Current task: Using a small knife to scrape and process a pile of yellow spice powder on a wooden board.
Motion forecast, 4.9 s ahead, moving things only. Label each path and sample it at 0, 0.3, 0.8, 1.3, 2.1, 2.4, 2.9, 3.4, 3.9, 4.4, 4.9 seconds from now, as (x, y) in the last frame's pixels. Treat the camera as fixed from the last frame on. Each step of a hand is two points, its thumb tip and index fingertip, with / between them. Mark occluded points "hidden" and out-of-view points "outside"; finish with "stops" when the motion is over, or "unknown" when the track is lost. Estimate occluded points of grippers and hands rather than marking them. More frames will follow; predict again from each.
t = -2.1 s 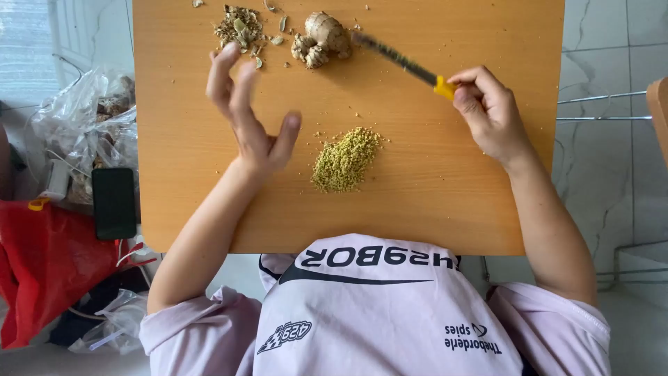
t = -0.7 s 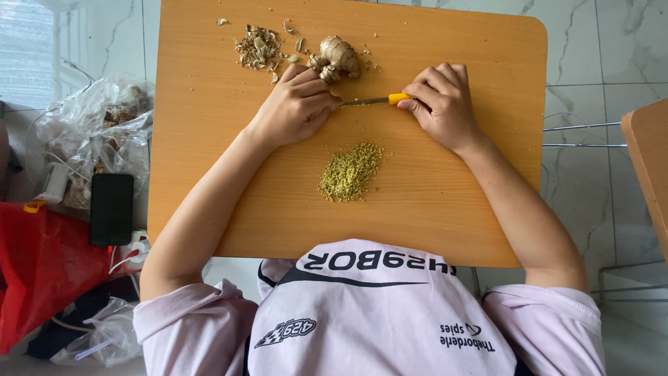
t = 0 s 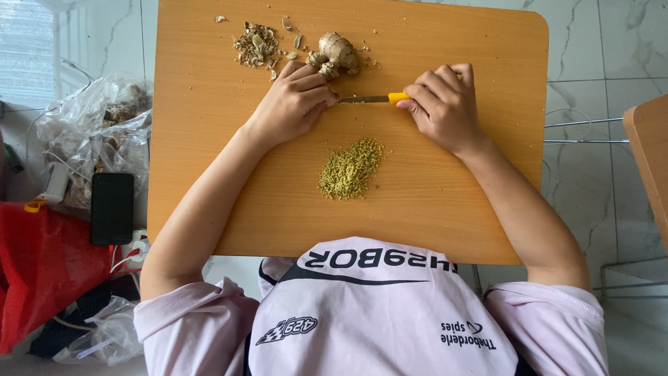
small knife with yellow handle: (384, 99) (383, 106) (382, 103) (393, 88) (384, 198) (385, 183) (384, 156) (382, 149) (360, 167) (364, 114) (357, 93)
pile of minced yellow spice: (350, 169) (350, 169) (350, 169) (350, 169) (350, 169) (351, 166) (349, 147) (346, 126) stops
left hand: (330, 94)/(330, 101) (325, 92)/(330, 99) (329, 92)/(333, 96) (321, 80)/(337, 81) (307, 88)/(317, 60) (300, 94)/(319, 62) (306, 105)/(315, 65) (298, 95)/(307, 58) (282, 89)/(301, 57) (286, 87)/(306, 61) (287, 56)/(298, 44)
right hand: (394, 99)/(409, 95) (390, 106)/(409, 107) (382, 126)/(400, 104) (408, 94)/(414, 84) (405, 192)/(408, 192) (403, 177)/(405, 176) (404, 153)/(403, 149) (397, 152)/(402, 146) (377, 166)/(382, 164) (381, 113)/(387, 104) (370, 87)/(373, 83)

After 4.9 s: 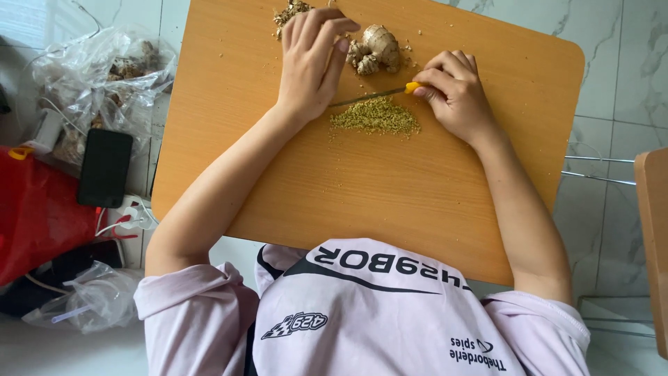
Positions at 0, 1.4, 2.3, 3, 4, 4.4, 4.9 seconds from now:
small knife with yellow handle: (397, 91) (402, 101) (402, 106) (403, 107) (404, 103) stops
left hand: (343, 40)/(354, 29) (365, 42)/(373, 7) (369, 42)/(379, 4) (364, 55)/(389, 15) (368, 45)/(389, 15) stops
right hand: (411, 87)/(415, 83) (420, 92)/(426, 98) (420, 99)/(419, 104) (415, 102)/(425, 102) (414, 98)/(417, 98) stops

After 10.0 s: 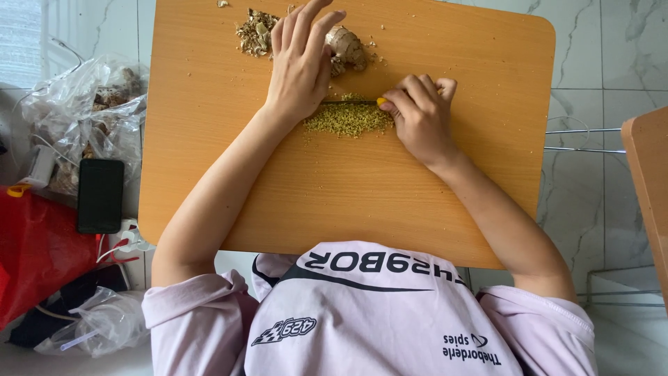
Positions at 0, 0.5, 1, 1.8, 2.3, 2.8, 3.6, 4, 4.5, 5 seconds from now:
small knife with yellow handle: (371, 101) (370, 104) (370, 106) (371, 95) (372, 94) (371, 93) (372, 91) (372, 96) (408, 70) (414, 73)
left hand: (324, 49)/(340, 15) (324, 57)/(345, 25) (321, 57)/(342, 21) (321, 62)/(336, 18) (320, 58)/(339, 20) (322, 60)/(340, 22) (320, 63)/(341, 21) (324, 51)/(340, 22) (326, 58)/(347, 40) (323, 79)/(356, 49)
right hand: (379, 96)/(384, 97) (378, 97)/(384, 95) (388, 96)/(386, 103) (380, 86)/(384, 87) (382, 84)/(385, 88) (387, 81)/(386, 88) (380, 94)/(395, 84) (382, 101)/(388, 87) (434, 81)/(434, 75) (441, 78)/(439, 75)

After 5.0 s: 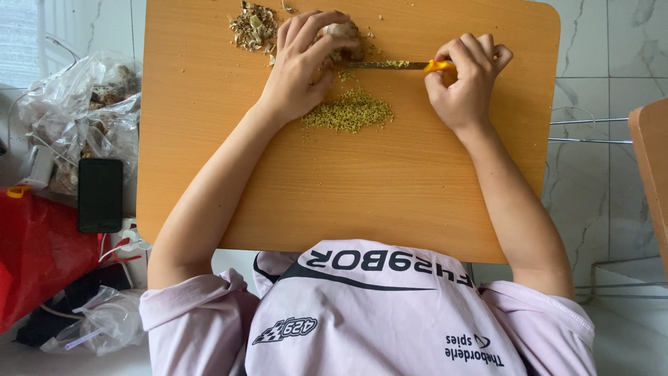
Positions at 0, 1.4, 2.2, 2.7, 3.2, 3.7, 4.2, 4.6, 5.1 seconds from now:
small knife with yellow handle: (413, 66) (390, 88) (391, 88) (404, 72) (383, 98) (378, 105) (380, 76) (373, 97) (383, 71)
left hand: (320, 74)/(353, 42) (306, 23)/(314, 9) (312, 34)/(331, 27) (338, 78)/(352, 87) (312, 31)/(328, 28) (313, 31)/(328, 26) (305, 27)/(319, 21) stops
right hand: (441, 70)/(440, 68) (414, 87)/(411, 84) (418, 88)/(416, 85) (432, 77)/(429, 69) (406, 79)/(404, 72) (388, 103)/(392, 92) (387, 75)/(401, 76) (378, 98)/(390, 92) (393, 69)/(405, 71)

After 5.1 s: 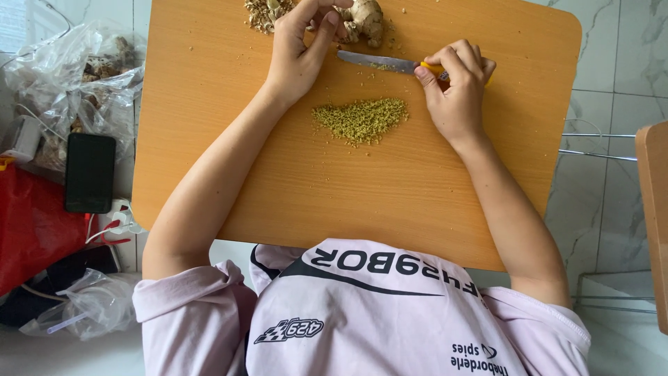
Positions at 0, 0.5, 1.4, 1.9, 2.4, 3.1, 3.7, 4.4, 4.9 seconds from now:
small knife with yellow handle: (405, 66) (406, 73) (418, 69) (394, 92) (382, 98) (420, 79) (432, 62) (391, 103) (424, 82)
left hand: (331, 12)/(346, 6) (332, 13)/(347, 7) (333, 13)/(348, 8) (332, 11)/(348, 5) (332, 11)/(347, 7) (334, 14)/(351, 9) (334, 12)/(350, 8) (356, 34)/(368, 28) (328, 19)/(347, 7)
right hand: (415, 65)/(427, 68) (416, 74)/(427, 73) (427, 68)/(441, 69) (400, 91)/(415, 87) (387, 98)/(397, 92) (427, 78)/(439, 75) (440, 61)/(454, 63) (400, 101)/(407, 94) (433, 87)/(443, 87)

